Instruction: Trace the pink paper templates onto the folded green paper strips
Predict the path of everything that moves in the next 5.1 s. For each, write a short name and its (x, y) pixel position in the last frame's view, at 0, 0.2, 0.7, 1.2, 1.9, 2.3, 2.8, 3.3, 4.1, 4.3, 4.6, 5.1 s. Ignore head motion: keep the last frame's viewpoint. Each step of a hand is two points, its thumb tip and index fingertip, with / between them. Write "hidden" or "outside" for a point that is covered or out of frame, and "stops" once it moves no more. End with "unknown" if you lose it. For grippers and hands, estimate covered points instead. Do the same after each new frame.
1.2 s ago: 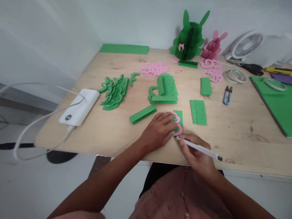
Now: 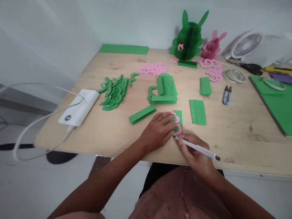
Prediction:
white pen: (197, 148) (198, 148) (197, 148) (198, 148) (201, 148) (203, 148) (205, 147) (205, 147) (207, 145) (207, 144) (211, 148) (196, 152)
right hand: (181, 141)/(176, 139) (181, 141)/(177, 139) (181, 141)/(177, 140) (182, 141)/(178, 140) (184, 140)/(181, 139) (185, 140)/(182, 139) (187, 140)/(184, 139) (188, 139)/(185, 139) (189, 137)/(186, 137) (189, 137)/(186, 137) (192, 136)/(187, 131) (187, 138)/(179, 131)

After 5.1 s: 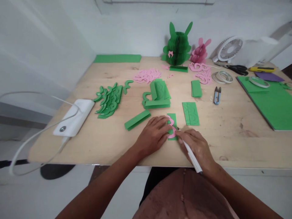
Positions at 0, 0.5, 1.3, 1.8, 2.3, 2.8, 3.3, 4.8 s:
white pen: (191, 153) (189, 152) (199, 132) (197, 132) (197, 132) (198, 134) stops
right hand: (181, 140)/(173, 133) (181, 140)/(174, 134) (184, 130)/(181, 130) (183, 130)/(180, 131) (183, 130)/(180, 131) (184, 131)/(181, 132) (184, 132)/(181, 133) (184, 133)/(182, 136)

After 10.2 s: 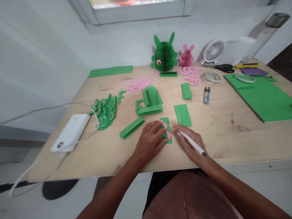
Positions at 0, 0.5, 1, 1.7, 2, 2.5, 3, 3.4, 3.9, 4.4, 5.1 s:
white pen: (190, 141) (182, 149) (181, 150) (178, 151) (178, 151) (177, 151) (177, 152) (177, 151) (181, 124) (178, 125) (178, 126)
left hand: (167, 138)/(168, 133) (166, 138)/(166, 133) (167, 139)/(167, 133) (165, 139)/(166, 129) (159, 136)/(163, 126) (159, 133)/(162, 123) (158, 131)/(161, 122) (159, 130)/(162, 122) stops
right hand: (178, 133)/(172, 127) (173, 138)/(166, 135) (173, 139)/(164, 134) (172, 141)/(163, 133) (171, 142)/(163, 133) (171, 142)/(163, 134) (171, 142)/(163, 134) (171, 141)/(163, 133) (167, 124)/(167, 124) (165, 125)/(166, 128) (165, 126)/(165, 128)

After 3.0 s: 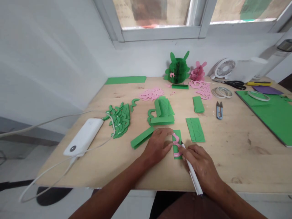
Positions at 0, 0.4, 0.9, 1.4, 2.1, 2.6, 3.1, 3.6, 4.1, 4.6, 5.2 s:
white pen: (192, 170) (192, 169) (196, 139) (193, 140) (192, 140) (192, 140) (193, 139) stops
right hand: (185, 158)/(177, 148) (185, 157)/(176, 147) (182, 138)/(181, 138) (179, 139)/(179, 141) (179, 139)/(178, 142) (179, 140)/(178, 142) (180, 139)/(180, 142) (181, 139)/(180, 141) (180, 139)/(179, 141) (179, 139)/(179, 142) (182, 139)/(181, 141)

